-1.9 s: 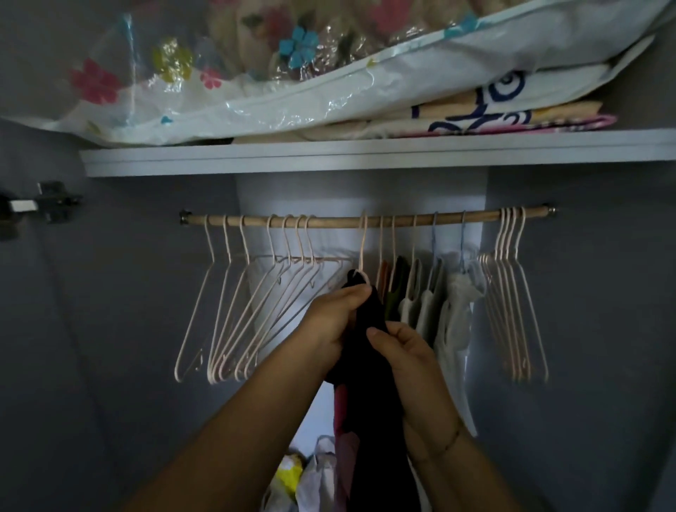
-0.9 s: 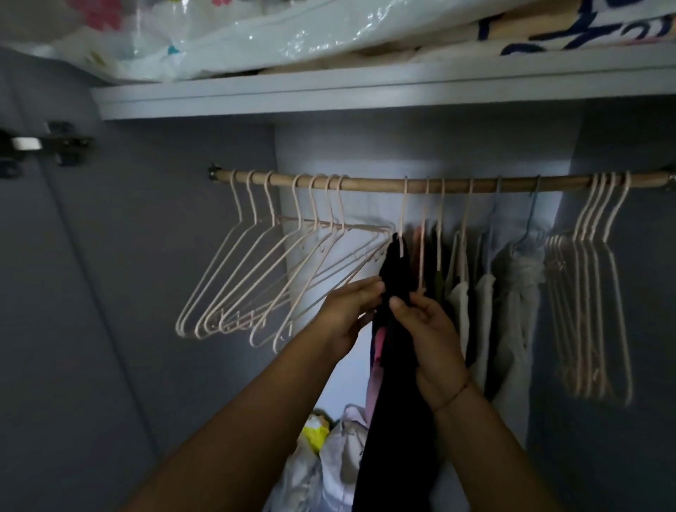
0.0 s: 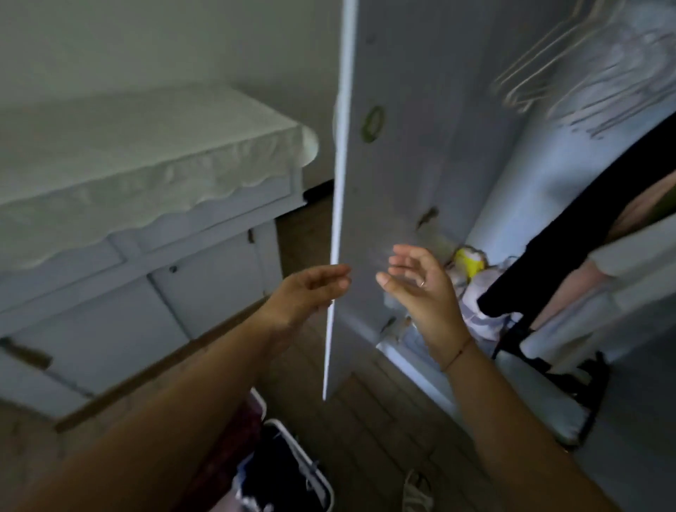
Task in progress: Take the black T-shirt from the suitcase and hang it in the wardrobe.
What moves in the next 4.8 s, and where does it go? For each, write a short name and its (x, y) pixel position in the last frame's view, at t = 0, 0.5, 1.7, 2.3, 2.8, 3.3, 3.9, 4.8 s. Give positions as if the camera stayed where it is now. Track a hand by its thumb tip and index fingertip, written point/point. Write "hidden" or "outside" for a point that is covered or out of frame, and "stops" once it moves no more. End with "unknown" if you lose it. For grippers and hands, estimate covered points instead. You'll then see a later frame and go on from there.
black T-shirt with white text and bow: (277, 475) (277, 475) (276, 487) (226, 483) outside (182, 468) (479, 309) (557, 170)
left hand: (348, 287)/(351, 271) (141, 451)/(141, 437) (258, 495)/(260, 493) (252, 499)/(250, 504) outside (84, 331)/(101, 346) (453, 140)/(442, 166) (629, 53)/(630, 71)
right hand: (376, 278)/(390, 252) (216, 420)/(217, 389) (250, 481)/(254, 472) (233, 429)/(235, 436) (161, 375)/(154, 394) (298, 271)/(307, 279) (655, 175)/(640, 221) outside/(664, 56)

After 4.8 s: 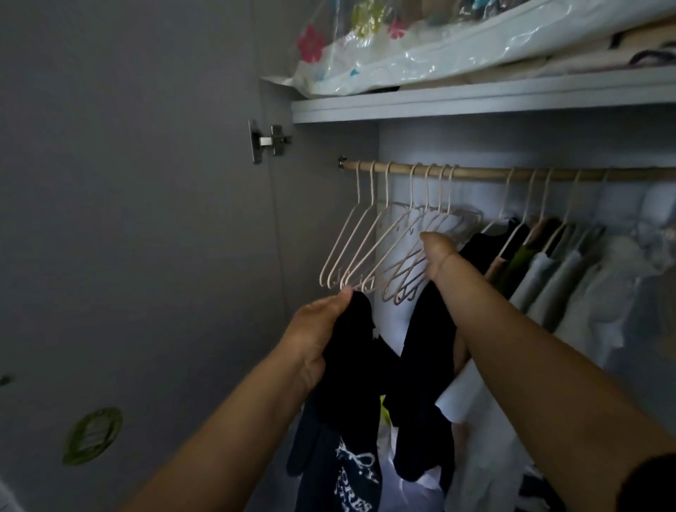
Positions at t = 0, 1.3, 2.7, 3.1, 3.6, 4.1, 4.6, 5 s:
black T-shirt with white text and bow: (346, 412) (364, 387) (406, 463) (444, 493) (442, 496) (437, 489) (446, 478) (464, 498)
pale pink hanger: (433, 243) (461, 244) (527, 373) (560, 422) (567, 401) (555, 276) (500, 314) (484, 283)
left hand: (355, 286)/(367, 297) (369, 273)/(375, 283) (419, 314)/(422, 328) (447, 329)/(447, 342) (447, 332)/(448, 346) (464, 325)/(468, 342) (386, 298)/(401, 313) (455, 336)/(460, 357)
right hand: (418, 235)/(413, 238) (457, 229)/(451, 223) (598, 370)/(570, 383) (621, 410)/(594, 422) (652, 420)/(611, 420) (630, 279)/(614, 282) (565, 329)/(561, 350) (564, 291)/(558, 311)

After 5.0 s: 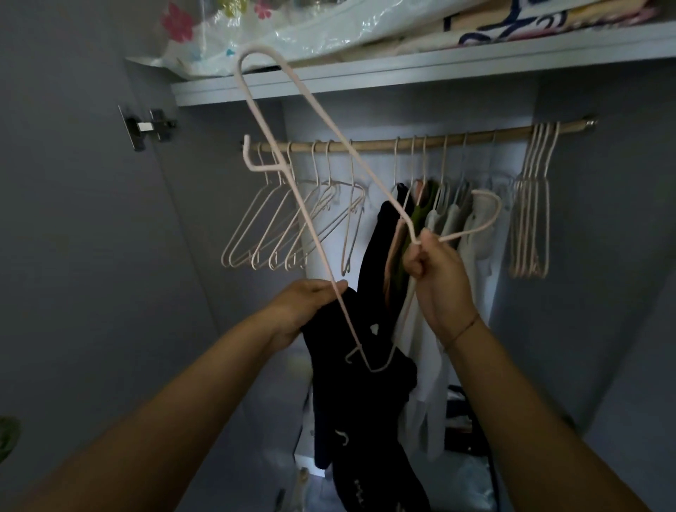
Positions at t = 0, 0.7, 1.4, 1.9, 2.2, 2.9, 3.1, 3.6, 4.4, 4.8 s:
black T-shirt with white text and bow: (361, 406) (353, 394) (367, 362) (350, 347) (356, 358) (354, 370) (357, 368) (347, 375) (357, 374) (373, 384)
pale pink hanger: (354, 232) (359, 287) (358, 240) (353, 273) (365, 278) (364, 272) (356, 271) (326, 260) (340, 268) (345, 271)
left hand: (346, 283)/(352, 300) (267, 277)/(273, 287) (305, 229)/(316, 238) (251, 239)/(263, 244) (242, 241)/(252, 252) (327, 249)/(317, 276) (302, 264)/(304, 276) (275, 260)/(281, 262) (307, 264)/(301, 274) (322, 260)/(320, 259)
right hand: (420, 232)/(413, 247) (409, 275)/(413, 297) (407, 203)/(404, 233) (401, 260)/(403, 279) (396, 260)/(406, 282) (359, 235)/(370, 262) (372, 242)/(365, 254) (424, 270)/(439, 284) (424, 286)/(427, 310) (410, 302)/(391, 309)

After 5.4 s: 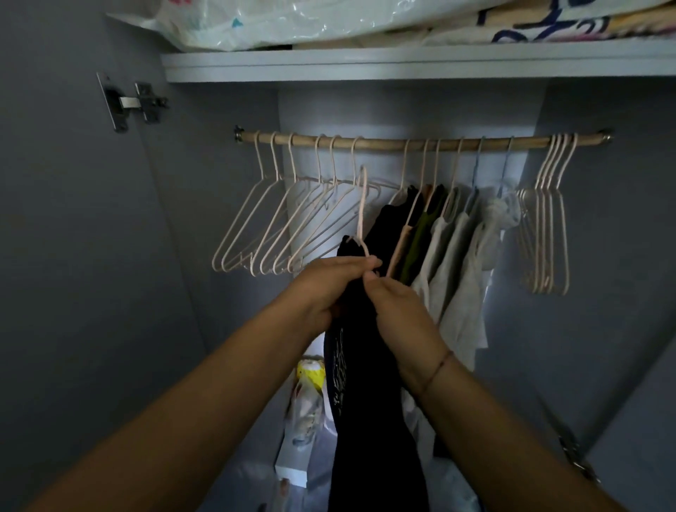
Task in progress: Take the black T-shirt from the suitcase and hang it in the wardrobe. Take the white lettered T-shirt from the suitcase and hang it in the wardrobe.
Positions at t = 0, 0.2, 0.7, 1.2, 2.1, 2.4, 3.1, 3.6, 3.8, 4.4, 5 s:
black T-shirt with white text and bow: (368, 401) (344, 400) (265, 383) (279, 356) (376, 321) (366, 327) (348, 331) stops
pale pink hanger: (361, 248) (337, 244) (313, 234) (352, 219) (382, 199) (380, 203) (384, 191) stops
left hand: (376, 260)/(383, 260) (344, 251)/(353, 252) (296, 238)/(306, 244) (334, 228)/(343, 227) (385, 201)/(386, 201) (378, 210)/(379, 213) (269, 379)/(271, 369) outside unknown
right hand: (363, 270)/(342, 277) (332, 277)/(319, 295) (238, 280)/(255, 280) (286, 249)/(291, 252) (372, 216)/(364, 228) (373, 226)/(364, 243) (277, 386)/(281, 360) outside outside outside outside

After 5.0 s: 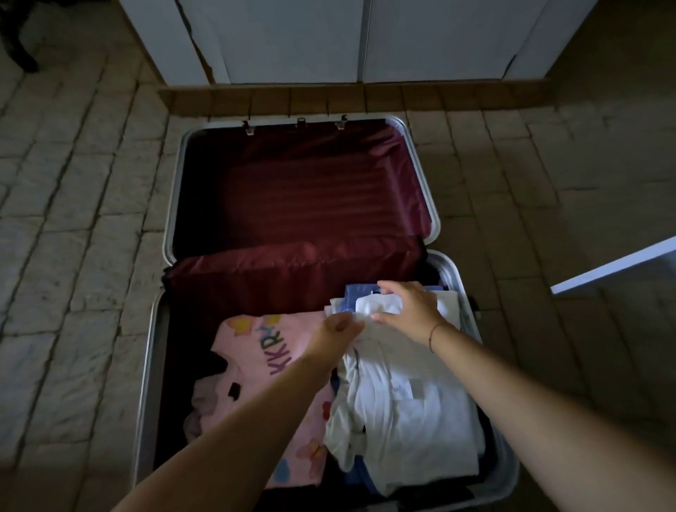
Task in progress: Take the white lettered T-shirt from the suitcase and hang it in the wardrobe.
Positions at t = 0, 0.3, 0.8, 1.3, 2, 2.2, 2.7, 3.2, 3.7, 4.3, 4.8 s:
white T-shirt with black letters: (412, 396) (416, 395) (428, 266) hidden hidden hidden hidden hidden hidden hidden hidden
left hand: (361, 325)/(361, 331) (379, 315)/(385, 327) (588, 67)/(448, 191) unknown
right hand: (370, 313)/(378, 281) (377, 300)/(390, 298) unknown

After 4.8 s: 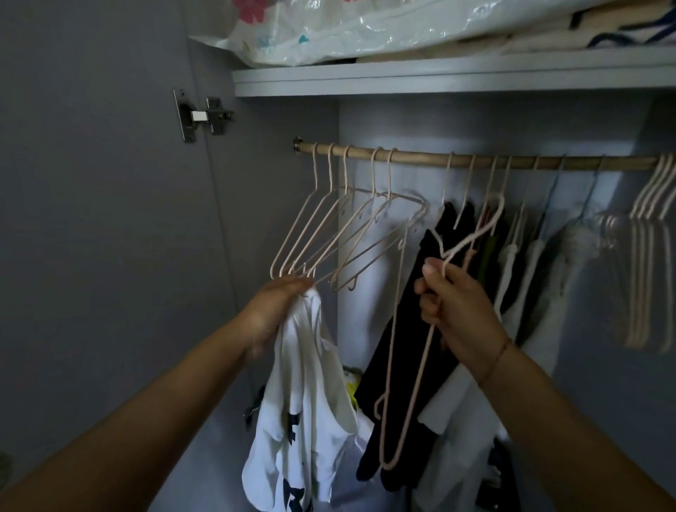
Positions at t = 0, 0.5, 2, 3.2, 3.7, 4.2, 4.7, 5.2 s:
white T-shirt with black letters: (301, 406) (326, 431) (327, 413) (360, 434) (377, 474) (358, 450) (418, 461) (436, 461)
pale pink hanger: (414, 311) (414, 312) (410, 269) (391, 350) (387, 334) (347, 303) (394, 312) (412, 291)
left hand: (310, 279)/(320, 283) (333, 289)/(338, 299) (328, 269)/(335, 278) (253, 267)/(258, 278) (339, 303)/(332, 325) (283, 293)/(292, 302) (325, 286)/(324, 283) (436, 312)/(447, 317)
right hand: (428, 267)/(422, 265) (478, 272)/(458, 308) (476, 283)/(456, 286) (430, 347)/(450, 387) (372, 287)/(390, 326) (451, 326)/(437, 341) (501, 351)/(481, 370) (431, 334)/(412, 346)

